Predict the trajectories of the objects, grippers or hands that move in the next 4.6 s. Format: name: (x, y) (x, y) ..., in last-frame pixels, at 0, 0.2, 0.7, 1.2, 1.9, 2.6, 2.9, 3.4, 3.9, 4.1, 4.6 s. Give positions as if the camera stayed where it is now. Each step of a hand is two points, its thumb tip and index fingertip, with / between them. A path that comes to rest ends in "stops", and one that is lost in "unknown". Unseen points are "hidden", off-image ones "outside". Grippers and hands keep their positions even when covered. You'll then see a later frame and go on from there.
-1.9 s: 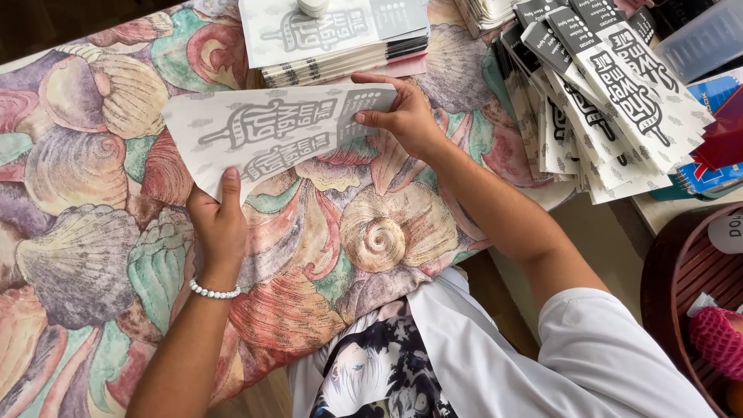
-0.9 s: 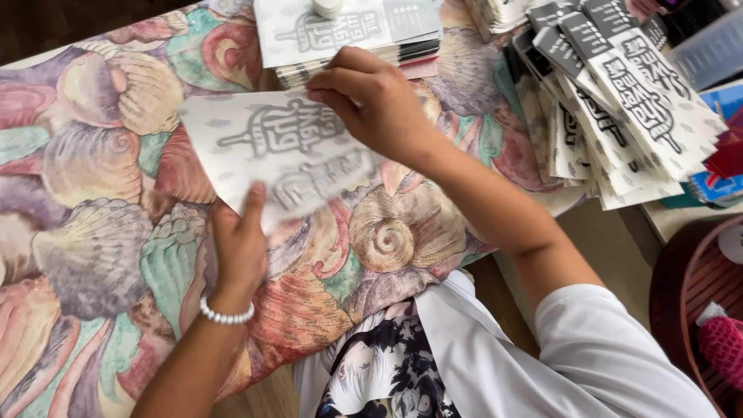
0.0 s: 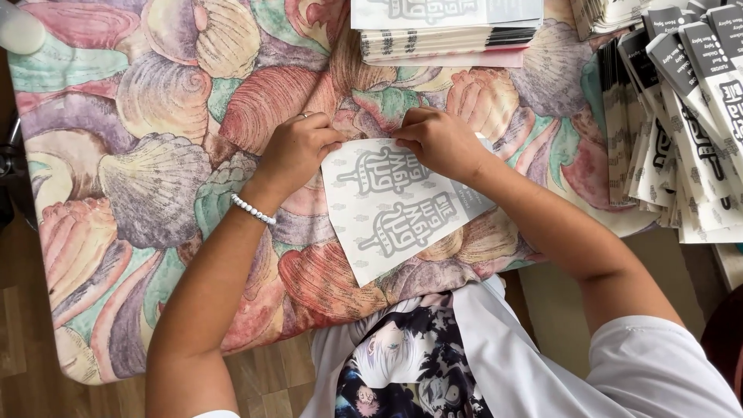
left hand: (340, 145)/(341, 143) (336, 143)/(336, 148) (341, 148)/(342, 154) (344, 148)/(342, 155) (329, 157)/(352, 143) (353, 171)/(367, 145) (358, 170)/(383, 144) (364, 165)/(390, 150) (364, 168)/(394, 142) (368, 169)/(389, 150) (345, 169)/(370, 149)
right hand: (399, 142)/(396, 142) (404, 143)/(403, 145) (406, 140)/(391, 144) (405, 145)/(383, 148) (403, 147)/(374, 149) (465, 140)/(450, 142) (463, 147)/(437, 146) (466, 148)/(433, 143) (521, 131)/(505, 135) (437, 145)/(427, 145) (481, 155)/(476, 155)

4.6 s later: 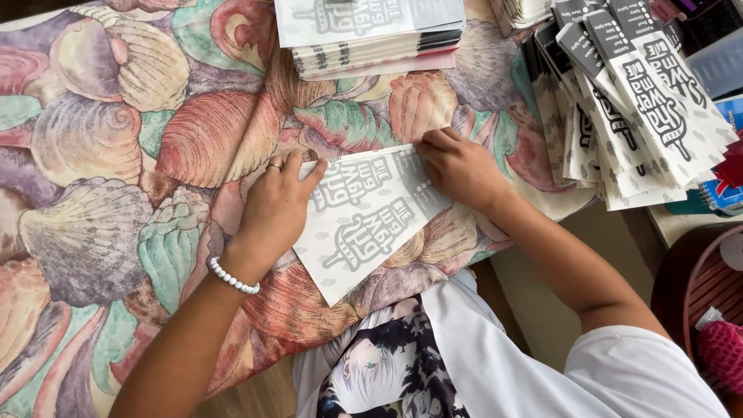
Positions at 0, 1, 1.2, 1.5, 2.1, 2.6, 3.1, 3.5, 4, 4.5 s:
printed shawarma paper wrapper: (362, 209) (362, 210) (361, 210) (361, 212) (360, 214) (362, 211) (344, 97) (370, 138) (376, 178) (379, 181)
left hand: (296, 188)/(319, 164) (306, 183)/(322, 164) (303, 180)/(313, 166) (298, 184)/(311, 166) (305, 184)/(322, 171) (363, 186)/(355, 164) (323, 134)/(320, 120) (242, 181)/(248, 117) (288, 176)/(290, 167) (308, 225)/(314, 221)
right hand: (429, 156)/(423, 156) (383, 168)/(376, 170) (335, 172)/(332, 172) (432, 155)/(432, 161) (411, 160)/(411, 165) (427, 154)/(425, 155) (397, 112)/(415, 55) (403, 99)/(403, 88) (345, 141)/(333, 112) (366, 250)/(358, 239)

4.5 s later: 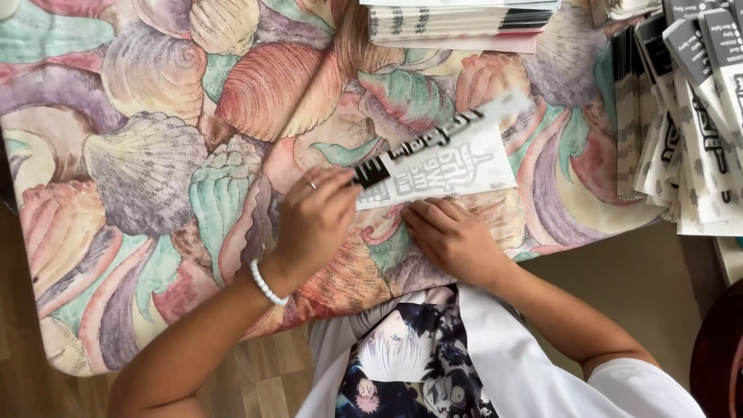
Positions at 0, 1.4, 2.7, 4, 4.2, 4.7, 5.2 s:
left hand: (354, 194)/(360, 190) (354, 209)/(359, 208) (354, 211)/(359, 209) (355, 205)/(362, 202) (357, 207)/(363, 203) (358, 209)/(363, 203) (352, 216)/(404, 193)
right hand: (410, 229)/(403, 216) (427, 202)/(423, 201) (470, 194)/(466, 193) (491, 191)/(485, 190) (465, 185)/(454, 180) (421, 162)/(417, 160) (446, 188)/(445, 187)

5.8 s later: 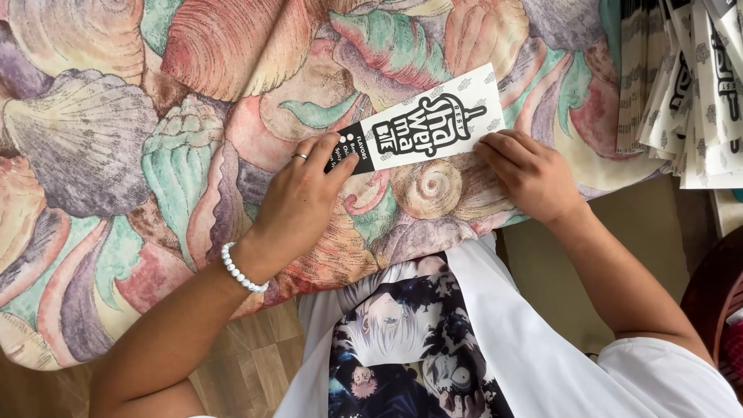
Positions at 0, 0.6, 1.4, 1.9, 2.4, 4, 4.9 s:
printed shawarma paper wrapper: (416, 128) (410, 128) (412, 126) (423, 130) (420, 160) outside outside
left hand: (328, 181)/(351, 161) (348, 182)/(375, 169) (333, 184)/(380, 164) (370, 137)/(366, 126) (326, 159)/(337, 164) outside outside
right hand: (489, 154)/(482, 151) (426, 144)/(411, 136) (448, 165)/(441, 162) (459, 167)/(452, 164) (531, 144)/(529, 147) unknown

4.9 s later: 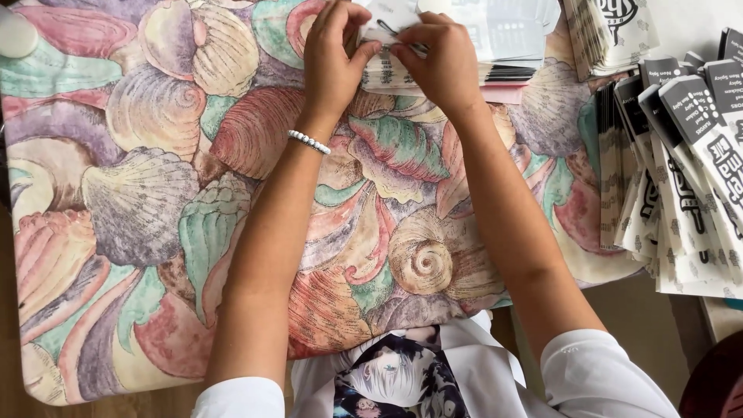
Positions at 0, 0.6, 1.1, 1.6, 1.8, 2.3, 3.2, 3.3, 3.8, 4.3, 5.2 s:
printed shawarma paper wrapper: (455, 23) (447, 27) (447, 6) outside outside (381, 115) (379, 129) (379, 126) (380, 110) (379, 116) (393, 241)
left hand: (381, 43)/(367, 23) (381, 46)/(363, 29) (393, 35)/(384, 25) outside (354, 24)/(372, 8) (277, 134)/(290, 137) (316, 148)/(316, 130) (312, 142)/(313, 134) (311, 144)/(313, 126) (316, 148)/(320, 132) (296, 230)/(285, 187)
right hand: (393, 46)/(394, 42) (396, 36)/(407, 41) (426, 16)/(426, 4) (418, 22)/(441, 0) (474, 46)/(466, 18) (437, 107)/(451, 99) (439, 119)/(456, 65) (439, 119)/(454, 67) (438, 120)/(449, 77) (440, 95)/(476, 50) (390, 163)/(387, 166)

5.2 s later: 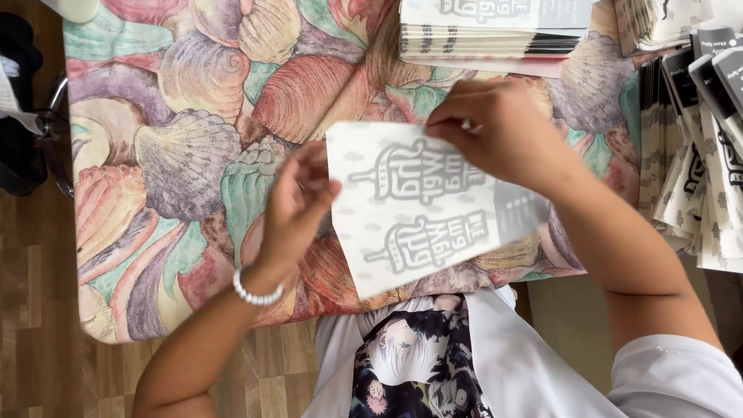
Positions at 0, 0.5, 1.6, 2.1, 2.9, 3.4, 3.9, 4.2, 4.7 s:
printed shawarma paper wrapper: (430, 203) (412, 207) (414, 206) (412, 207) (418, 205) stops
left hand: (336, 188)/(324, 149) (345, 147)/(347, 142) (341, 149)/(348, 155) (331, 148)/(334, 156) (356, 175)/(371, 149) (359, 175)/(377, 147) (364, 171)/(389, 152) stops
right hand: (430, 126)/(427, 129) (401, 143)/(399, 142) (407, 153)/(395, 153) (404, 153)/(379, 154) (447, 140)/(442, 152) (469, 151)/(454, 146) (470, 152)/(437, 146) (471, 154)/(454, 150) (489, 157)/(490, 156)

